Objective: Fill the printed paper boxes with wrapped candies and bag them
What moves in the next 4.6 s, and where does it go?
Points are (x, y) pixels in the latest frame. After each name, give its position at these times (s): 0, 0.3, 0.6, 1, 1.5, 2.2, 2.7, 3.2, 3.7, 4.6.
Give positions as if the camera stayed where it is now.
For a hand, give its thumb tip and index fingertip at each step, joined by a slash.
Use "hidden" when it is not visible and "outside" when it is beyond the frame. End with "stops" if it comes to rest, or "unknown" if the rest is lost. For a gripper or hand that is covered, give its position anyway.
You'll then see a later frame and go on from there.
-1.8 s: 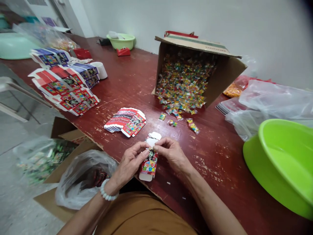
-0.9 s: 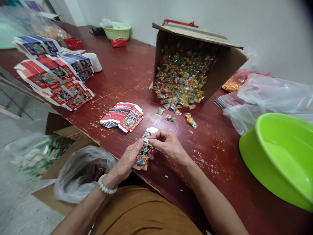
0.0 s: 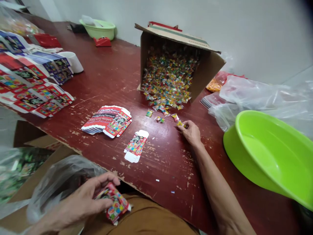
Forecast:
red printed paper box: (115, 203) (104, 187) (123, 171) (123, 170) (125, 176) (125, 175) (121, 175) hidden hidden hidden
red printed paper box: (136, 146) (136, 146) (136, 146) (136, 146) (136, 146) (136, 146) (136, 146) (137, 146) (139, 151) (128, 152)
yellow wrapped candy: (180, 124) (150, 149) (124, 161) hidden hidden hidden hidden hidden hidden hidden
left hand: (114, 204)/(116, 192) (107, 192)/(113, 179) (128, 175)/(130, 168) (120, 153)/(135, 158) (126, 151)/(138, 155) (124, 149)/(143, 149) (127, 154)/(137, 148) unknown
right hand: (179, 125)/(181, 126) (154, 144)/(149, 143) (132, 154)/(135, 149) (135, 150)/(135, 144) (132, 160)/(122, 160) (124, 162)/(129, 163) (121, 173)/(122, 167) (141, 142)/(145, 131) (143, 143)/(144, 136) (136, 146)/(136, 148)

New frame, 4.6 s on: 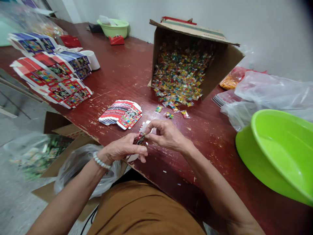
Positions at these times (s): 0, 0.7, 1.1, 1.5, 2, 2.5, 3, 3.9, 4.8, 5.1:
red printed paper box: (140, 140) (141, 144) (141, 140) (148, 137) (147, 136) (146, 148) (144, 147) (144, 149) (143, 153) (138, 173)
yellow and red wrapped candy: (185, 114) (185, 114) (185, 114) (185, 114) (185, 114) (185, 114) (185, 114) (185, 114) (185, 114) (175, 122)
left hand: (148, 152)/(148, 150) (149, 157)/(150, 151) (151, 150)/(150, 146) (151, 139)/(148, 133) (147, 137)/(140, 128) (150, 138)/(147, 137) (146, 134)/(152, 137) (143, 131)/(154, 133) (145, 144)/(148, 140) (143, 170)/(142, 166)
right hand: (147, 136)/(147, 137) (152, 153)/(132, 135) (146, 145)/(146, 118) (149, 134)/(150, 137) (151, 133)/(150, 127) (151, 137)/(152, 130) (151, 137)/(153, 135) (149, 139)/(149, 142) (159, 127)/(157, 126) unknown

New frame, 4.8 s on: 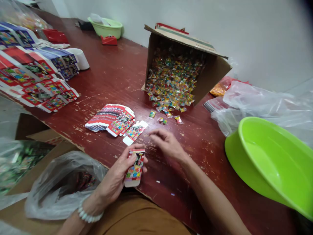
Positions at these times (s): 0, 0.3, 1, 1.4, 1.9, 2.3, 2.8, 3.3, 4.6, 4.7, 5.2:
red printed paper box: (135, 166) (130, 188) (118, 180) (122, 178) (127, 171) (128, 172) (128, 173) (132, 174) (132, 173) (132, 172) (132, 169)
yellow and red wrapped candy: (179, 119) (168, 130) (126, 172) (126, 169) hidden hidden hidden hidden hidden hidden hidden
left hand: (138, 155)/(141, 149) (134, 185)/(134, 178) (122, 185)/(126, 176) (131, 175)/(134, 169) (138, 173)/(137, 167) (131, 159)/(140, 160) (130, 155)/(139, 160) (133, 151)/(141, 163) (135, 150)/(143, 155) (134, 150)/(141, 152) (131, 148)/(142, 147)

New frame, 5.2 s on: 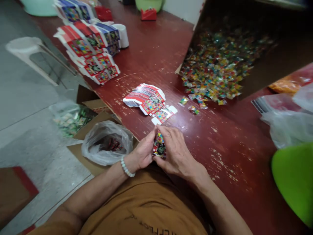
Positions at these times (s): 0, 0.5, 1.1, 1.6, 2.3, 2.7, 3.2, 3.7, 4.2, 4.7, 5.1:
red printed paper box: (159, 145) (112, 138) hidden hidden hidden hidden hidden hidden hidden hidden hidden
red printed paper box: (164, 115) (164, 115) (166, 122) (169, 128) (165, 139) (167, 140) (165, 153) (164, 135) (160, 137) (157, 141) (160, 140)
left hand: (160, 127)/(171, 128) (118, 136)/(116, 130) (152, 125)/(153, 116) (164, 132)/(158, 130) (172, 157)/(175, 153) (176, 154)/(176, 155) (177, 163)/(169, 163) (175, 138)/(170, 136) (162, 132)/(158, 121) (162, 128)/(160, 126) (163, 126)/(159, 118)
right hand: (158, 154)/(157, 126) (145, 133)/(153, 113) (165, 122)/(174, 110) (168, 129)/(175, 115) (170, 140)/(168, 124) (171, 139)/(174, 131) (173, 155)/(172, 143) (171, 129)/(169, 135) (167, 126)/(165, 124) (164, 125)/(164, 130) (165, 124)/(165, 126)

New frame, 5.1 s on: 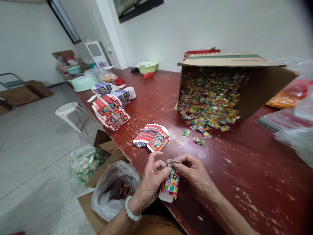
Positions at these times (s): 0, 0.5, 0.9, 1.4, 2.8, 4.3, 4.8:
red printed paper box: (171, 181) (167, 177) (167, 179) (172, 216) (166, 184) (162, 188) (158, 185)
multicolored wrapped candy: (199, 140) (199, 140) (199, 140) (199, 139) (177, 167) hidden hidden
left hand: (170, 166)/(166, 157) (166, 156)/(178, 160) (169, 158)/(175, 156) (171, 198)/(174, 199) (172, 190)/(174, 180) (157, 160)/(174, 163) (159, 164)/(167, 163)
right hand: (172, 163)/(174, 164) (170, 160)/(170, 163) (172, 167)/(172, 172) (200, 137)/(199, 136) (180, 166)/(180, 162) (162, 175)/(166, 177) (158, 183)/(157, 175)

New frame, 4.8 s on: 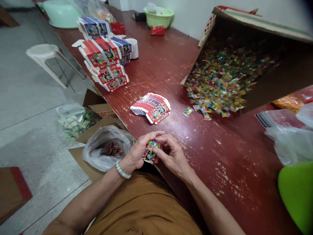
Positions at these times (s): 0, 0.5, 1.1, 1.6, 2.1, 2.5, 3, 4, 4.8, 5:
fanned stack of flat red boxes: (152, 108) (152, 108) (155, 108) (155, 109) (155, 108) (157, 108) (159, 110) (161, 107) (162, 120) (161, 121)
left hand: (157, 135)/(164, 135) (141, 119)/(134, 108) (155, 109)/(147, 96) (155, 109)/(147, 96) (154, 110)/(146, 95) (158, 112)/(154, 96) (161, 110)/(158, 99) (161, 112)/(155, 89) (158, 131)/(168, 128) (157, 130)/(167, 129)
right hand: (153, 151)/(153, 143) (165, 113)/(169, 105) (161, 115)/(168, 107) (160, 115)/(167, 108) (158, 115)/(167, 105) (158, 113)/(168, 104) (169, 118)/(178, 99) (175, 109)/(169, 111) (174, 119)/(172, 111) (171, 121)/(171, 111)

